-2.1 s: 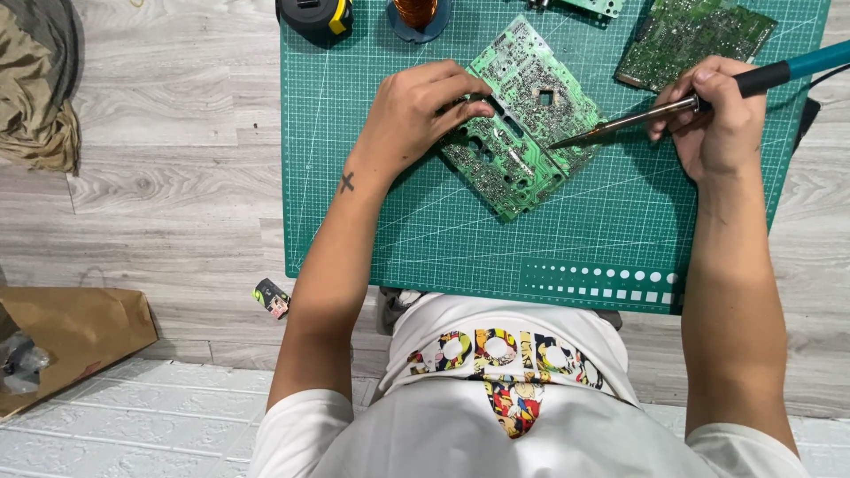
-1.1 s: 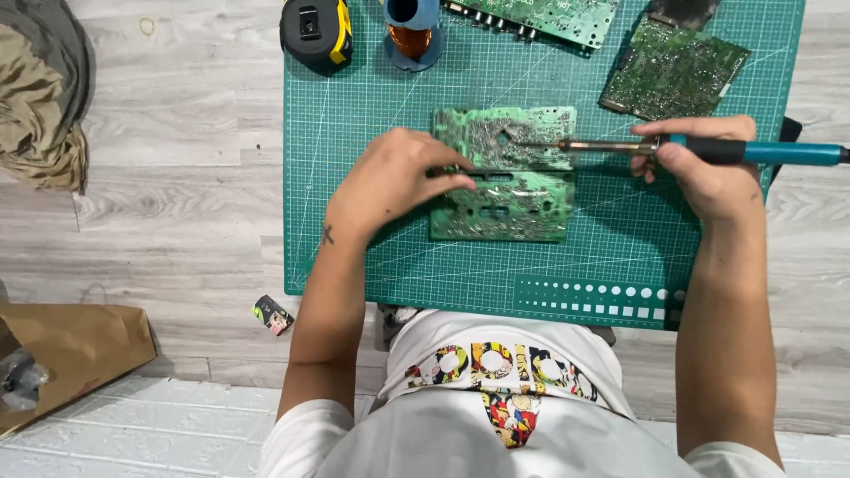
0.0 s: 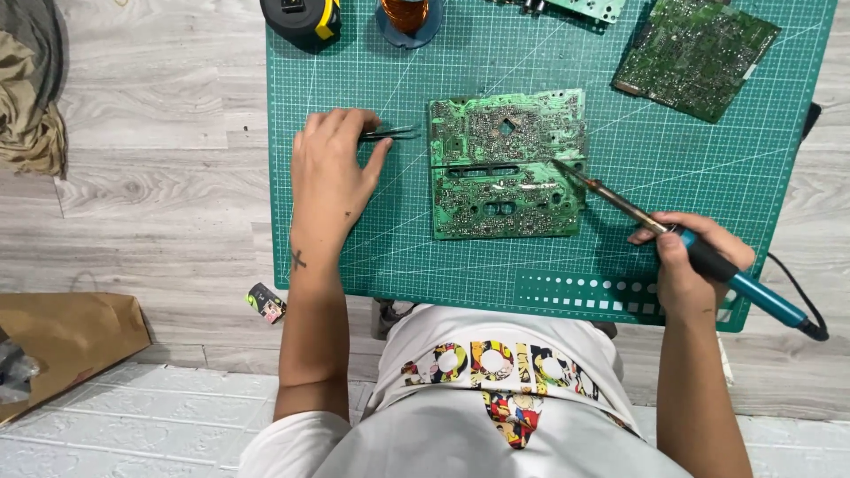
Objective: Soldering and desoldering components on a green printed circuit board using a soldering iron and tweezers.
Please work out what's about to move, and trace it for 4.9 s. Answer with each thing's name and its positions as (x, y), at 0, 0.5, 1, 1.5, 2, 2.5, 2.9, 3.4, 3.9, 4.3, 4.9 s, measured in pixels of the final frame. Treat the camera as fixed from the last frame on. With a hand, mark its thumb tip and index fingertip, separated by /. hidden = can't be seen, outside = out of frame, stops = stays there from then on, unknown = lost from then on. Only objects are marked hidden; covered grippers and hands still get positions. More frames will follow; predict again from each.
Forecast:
light green circuit board with slots: (506, 165) (506, 165) (506, 165) (506, 165) (506, 165) (506, 165) (509, 163) (509, 152) (500, 182) stops
teal-handled soldering iron: (684, 246) (675, 247) (672, 251) (669, 249) (675, 246) (674, 244) (669, 245) (680, 244) (683, 237) (659, 181) (656, 176)
dark metal tweezers: (380, 135) (378, 133) (378, 133) (378, 133) (390, 128) (433, 157) (449, 140) (457, 177) (465, 211) (398, 166) (393, 161)
left hand: (387, 139)/(376, 127) (550, 407)/(537, 410) (489, 322)/(469, 313) (434, 223)/(381, 263) (392, 134)/(387, 129) (424, 152)/(437, 149) (451, 139)/(466, 143) (447, 158)/(470, 153) (461, 226)/(463, 210) (392, 172)/(398, 159) (392, 164)/(398, 153)
right hand: (661, 228)/(656, 214) (659, 233)/(654, 219) (652, 243)/(646, 229) (646, 242)/(642, 229) (657, 237)/(652, 221) (653, 234)/(648, 219) (648, 236)/(644, 220) (661, 234)/(657, 219) (665, 225)/(659, 209) (623, 175)/(618, 163) (630, 168)/(619, 154)

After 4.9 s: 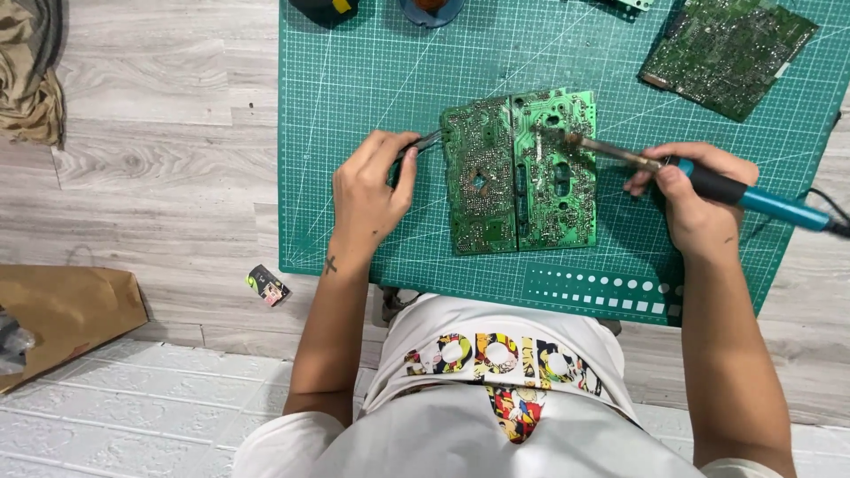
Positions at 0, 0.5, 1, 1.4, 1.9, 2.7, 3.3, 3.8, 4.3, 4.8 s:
right hand: (658, 164)/(646, 150) (654, 165)/(644, 147) (654, 167)/(641, 158) (653, 166)/(641, 156) (650, 162)/(638, 150) (651, 167)/(636, 149) (655, 169)/(638, 156) (664, 162)/(647, 153) (670, 159)/(652, 155) (676, 159)/(658, 158)

